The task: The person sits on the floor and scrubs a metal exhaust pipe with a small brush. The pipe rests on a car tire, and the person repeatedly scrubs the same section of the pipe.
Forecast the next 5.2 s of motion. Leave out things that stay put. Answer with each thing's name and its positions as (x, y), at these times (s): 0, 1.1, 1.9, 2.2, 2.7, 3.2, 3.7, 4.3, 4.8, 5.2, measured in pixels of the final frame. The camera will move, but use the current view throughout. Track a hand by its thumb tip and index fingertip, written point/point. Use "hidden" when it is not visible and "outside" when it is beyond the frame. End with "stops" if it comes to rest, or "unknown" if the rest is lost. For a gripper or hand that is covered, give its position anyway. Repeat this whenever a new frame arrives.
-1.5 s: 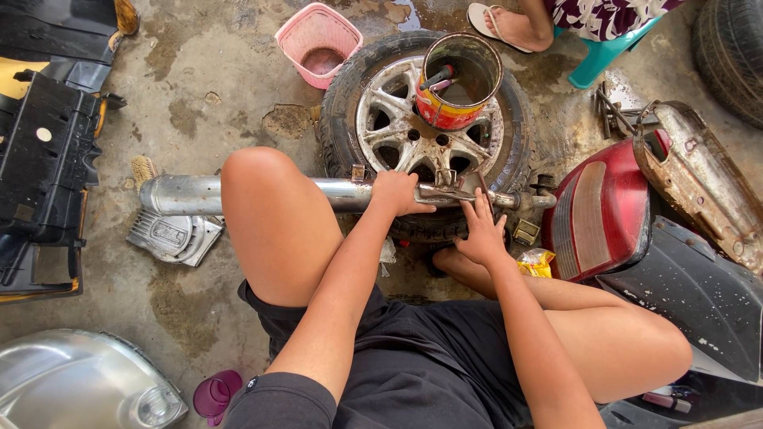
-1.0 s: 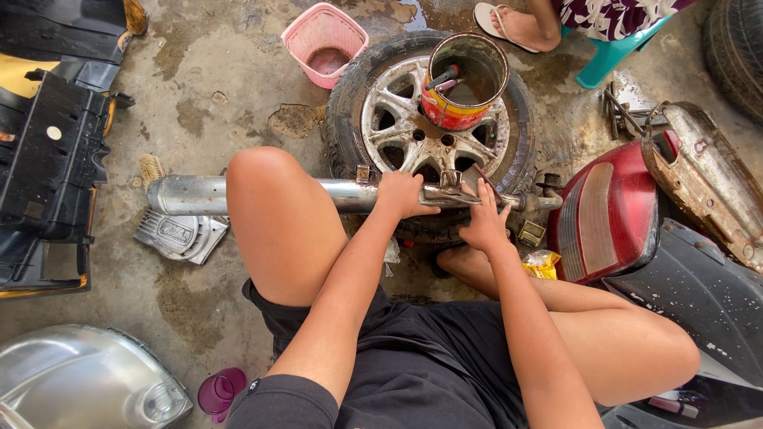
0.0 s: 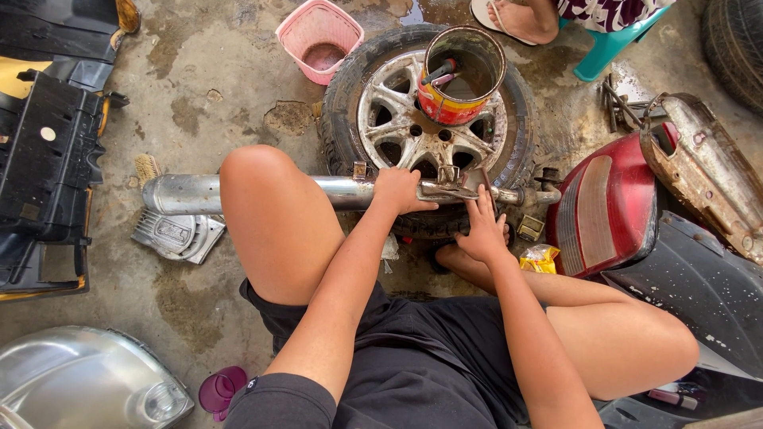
small brown scrubbing pad: (477, 182) (478, 175) (487, 180) (493, 178) (499, 184) (495, 186) (483, 183) (482, 183) (508, 186) (507, 186)
left hand: (439, 208)/(409, 185) (439, 208)/(409, 186) (438, 210)/(409, 186) (439, 210)/(408, 187) (439, 209)/(409, 187) (439, 209)/(409, 187) (440, 209)/(409, 186) (441, 210)/(411, 187) (438, 209)/(418, 182) (440, 171)/(431, 161)
right hand: (456, 236)/(464, 192) (461, 224)/(465, 179) (467, 233)/(476, 185) (469, 226)/(482, 180) (486, 210)/(491, 186) (463, 224)/(474, 182) (452, 229)/(466, 186) (460, 226)/(468, 185) (482, 220)/(488, 183) (478, 221)/(487, 182)

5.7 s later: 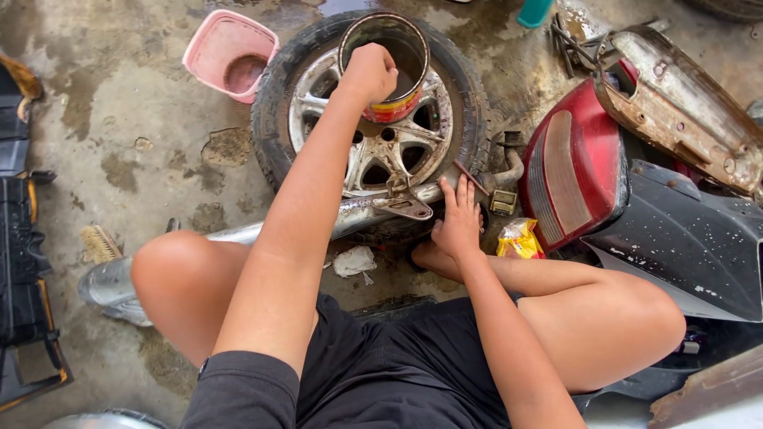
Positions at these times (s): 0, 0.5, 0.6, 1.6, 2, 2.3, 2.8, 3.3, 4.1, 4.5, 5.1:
chrome exhaust pipe: (337, 218) (362, 213) (365, 217) (333, 224) (324, 217) (314, 217) (312, 220) (307, 222) (300, 226) (290, 222) (294, 239)
small brown scrubbing pad: (466, 180) (468, 179) (468, 182) (463, 186) (445, 181) (494, 175) (438, 183) (460, 183) (470, 181) (455, 176) (468, 187)
left hand: (394, 67)/(394, 78) (398, 79)/(390, 82) (401, 81)/(390, 80) (370, 217)/(368, 181) (369, 230)/(373, 190) (367, 233)/(371, 191) (371, 232)/(373, 193) (373, 230)/(373, 190) (387, 230)/(370, 192) (382, 223)/(357, 191) (378, 238)/(355, 210)
right hand: (441, 223)/(442, 179) (438, 222)/(442, 178) (439, 224)/(442, 180) (428, 233)/(438, 183) (433, 232)/(429, 179) (480, 202)/(475, 178) (438, 245)/(435, 188) (451, 236)/(451, 180) (450, 231)/(456, 177) (433, 237)/(450, 179) (453, 241)/(466, 188)

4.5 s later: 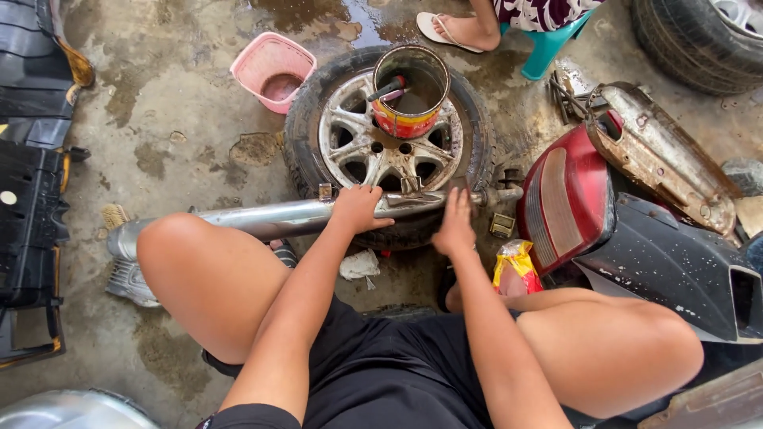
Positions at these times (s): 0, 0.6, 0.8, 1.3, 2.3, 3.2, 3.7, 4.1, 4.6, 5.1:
chrome exhaust pipe: (315, 214) (316, 230) (319, 227) (322, 223) (319, 224) (320, 225) (323, 229) stops
small brown scrubbing pad: (459, 188) (470, 198) (469, 201) (468, 200) (467, 205) (475, 200) (474, 203) (474, 204) (471, 206) (467, 206)
left hand: (395, 223)/(375, 195) (390, 236)/(371, 211) (394, 234)/(375, 208) (396, 232)/(378, 207) (399, 232)/(378, 207) (398, 232)/(379, 208) (398, 237)/(380, 206) stops
right hand: (437, 240)/(455, 191) (454, 244)/(467, 200) (447, 247)/(465, 202) (447, 246)/(463, 202) (443, 252)/(462, 206) (458, 241)/(471, 200) (464, 238)/(470, 203) (472, 242)/(468, 205) stops

